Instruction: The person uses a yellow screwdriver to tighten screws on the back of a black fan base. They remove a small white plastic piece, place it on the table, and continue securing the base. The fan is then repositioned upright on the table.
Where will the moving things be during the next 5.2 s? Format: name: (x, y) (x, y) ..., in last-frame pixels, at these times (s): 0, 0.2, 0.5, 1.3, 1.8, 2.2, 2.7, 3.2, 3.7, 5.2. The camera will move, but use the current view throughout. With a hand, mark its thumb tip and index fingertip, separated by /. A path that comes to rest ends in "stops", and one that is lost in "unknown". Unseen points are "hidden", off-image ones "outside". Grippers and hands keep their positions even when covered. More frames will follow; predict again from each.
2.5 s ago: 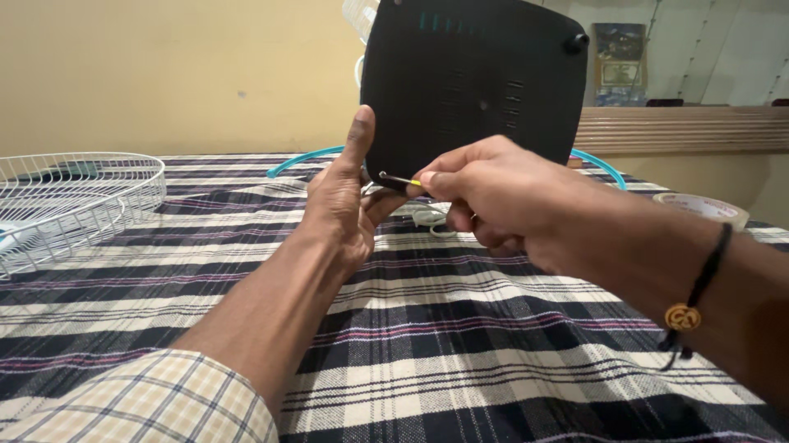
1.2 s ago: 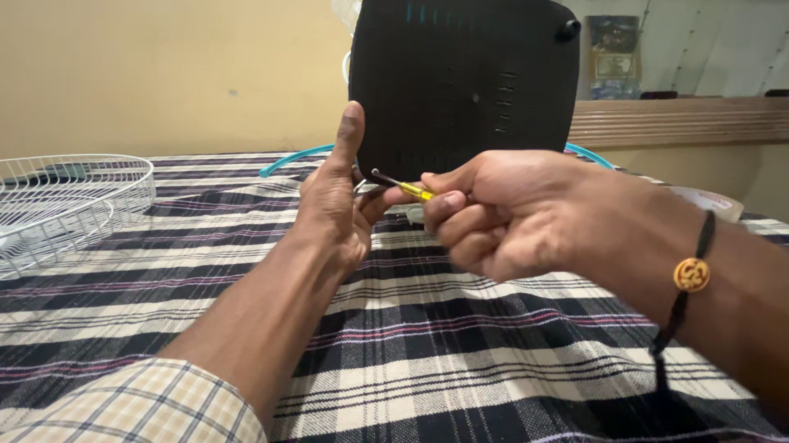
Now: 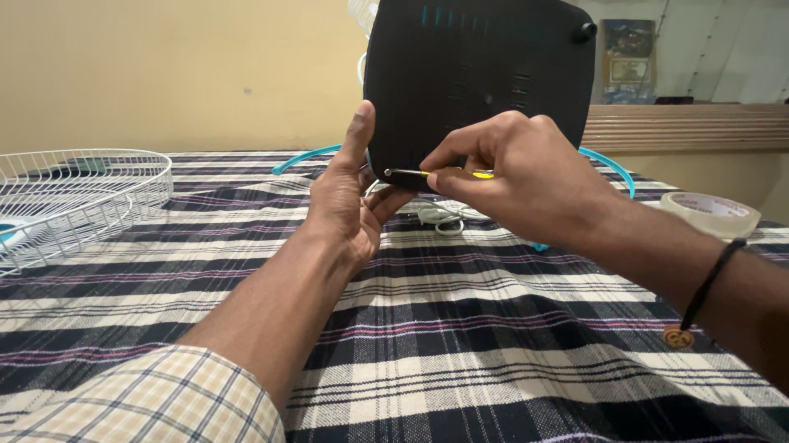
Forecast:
table fan with black and teal base: (478, 92) (479, 89) (479, 89) (476, 96) (475, 96) (477, 95) (478, 94) (479, 91) (482, 90) (487, 108)
yellow screwdriver: (451, 175) (453, 179) (453, 177) (415, 195) (417, 197) (479, 145) (448, 177) (450, 178) (450, 180) (474, 195)
right hand: (432, 182)/(428, 168) (427, 186)/(430, 174) (431, 179)/(427, 167) (411, 175)/(393, 212) (438, 195)/(409, 206) (470, 131)/(461, 145) (430, 186)/(428, 168) (432, 183)/(432, 174) (425, 176)/(428, 173) (457, 166)/(443, 210)

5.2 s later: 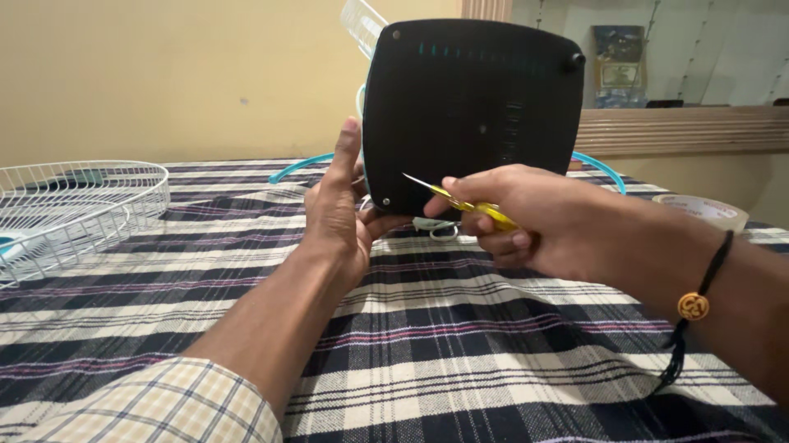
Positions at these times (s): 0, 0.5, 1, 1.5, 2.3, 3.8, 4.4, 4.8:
table fan with black and teal base: (472, 121) (461, 122) (459, 141) (457, 165) stops
yellow screwdriver: (465, 203) (459, 219) (471, 249) (514, 250) (584, 263) (641, 275) (685, 278) (685, 278)
left hand: (349, 126)/(377, 151) (351, 126)/(370, 160) (349, 126)/(375, 171) (357, 150)/(351, 206) (302, 118)/(334, 177) (519, 236)/(521, 220) (498, 227)/(490, 226) (423, 154)/(416, 138)
right hand: (446, 176)/(435, 218) (441, 215)/(437, 235) (457, 260)/(456, 265) (494, 262)/(494, 268) (560, 260)/(577, 267) (600, 267)/(606, 260) (627, 240)/(645, 252) (580, 192)/(580, 195)

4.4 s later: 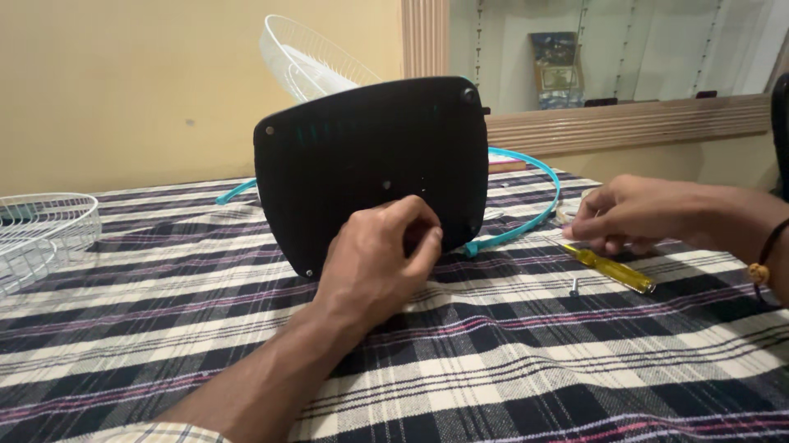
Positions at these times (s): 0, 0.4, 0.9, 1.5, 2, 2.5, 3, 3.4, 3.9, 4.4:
table fan with black and teal base: (374, 176) (374, 176) (379, 172) (281, 162) (223, 171) (233, 181) (230, 184) (230, 176) (260, 178) (269, 162)
left hand: (436, 232)/(430, 231) (353, 165)/(346, 150) (314, 153)/(294, 170) (196, 132)/(204, 171) (157, 133)/(85, 150) (379, 204)/(225, 149) (359, 224)/(219, 147) (307, 229)/(175, 139) (353, 212)/(301, 111) (286, 231)/(268, 145)
right hand: (569, 232)/(586, 242) (519, 190)/(521, 193) (465, 184)/(473, 159) (387, 196)/(393, 179) (347, 227)/(355, 202) (427, 211)/(438, 178) (423, 218)/(433, 212) (434, 222)/(447, 216) (439, 230)/(436, 224) (408, 238)/(423, 231)

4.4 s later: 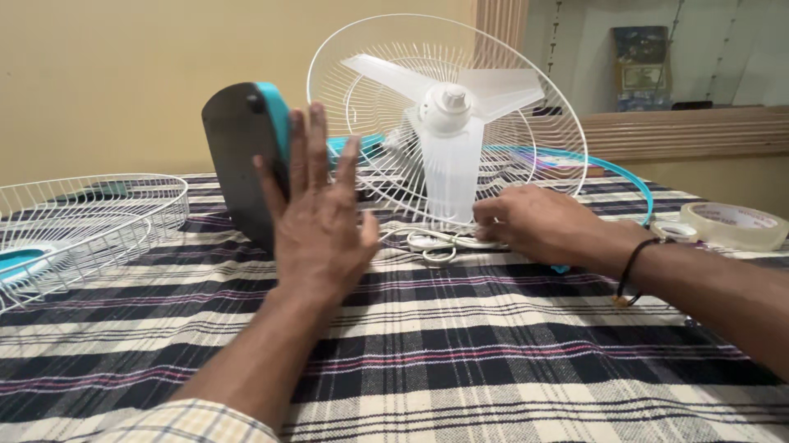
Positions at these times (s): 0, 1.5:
table fan with black and teal base: (357, 154) (384, 152)
left hand: (360, 220)/(351, 138) (347, 227)/(308, 188)
right hand: (476, 236)/(491, 231) (562, 165)/(612, 145)

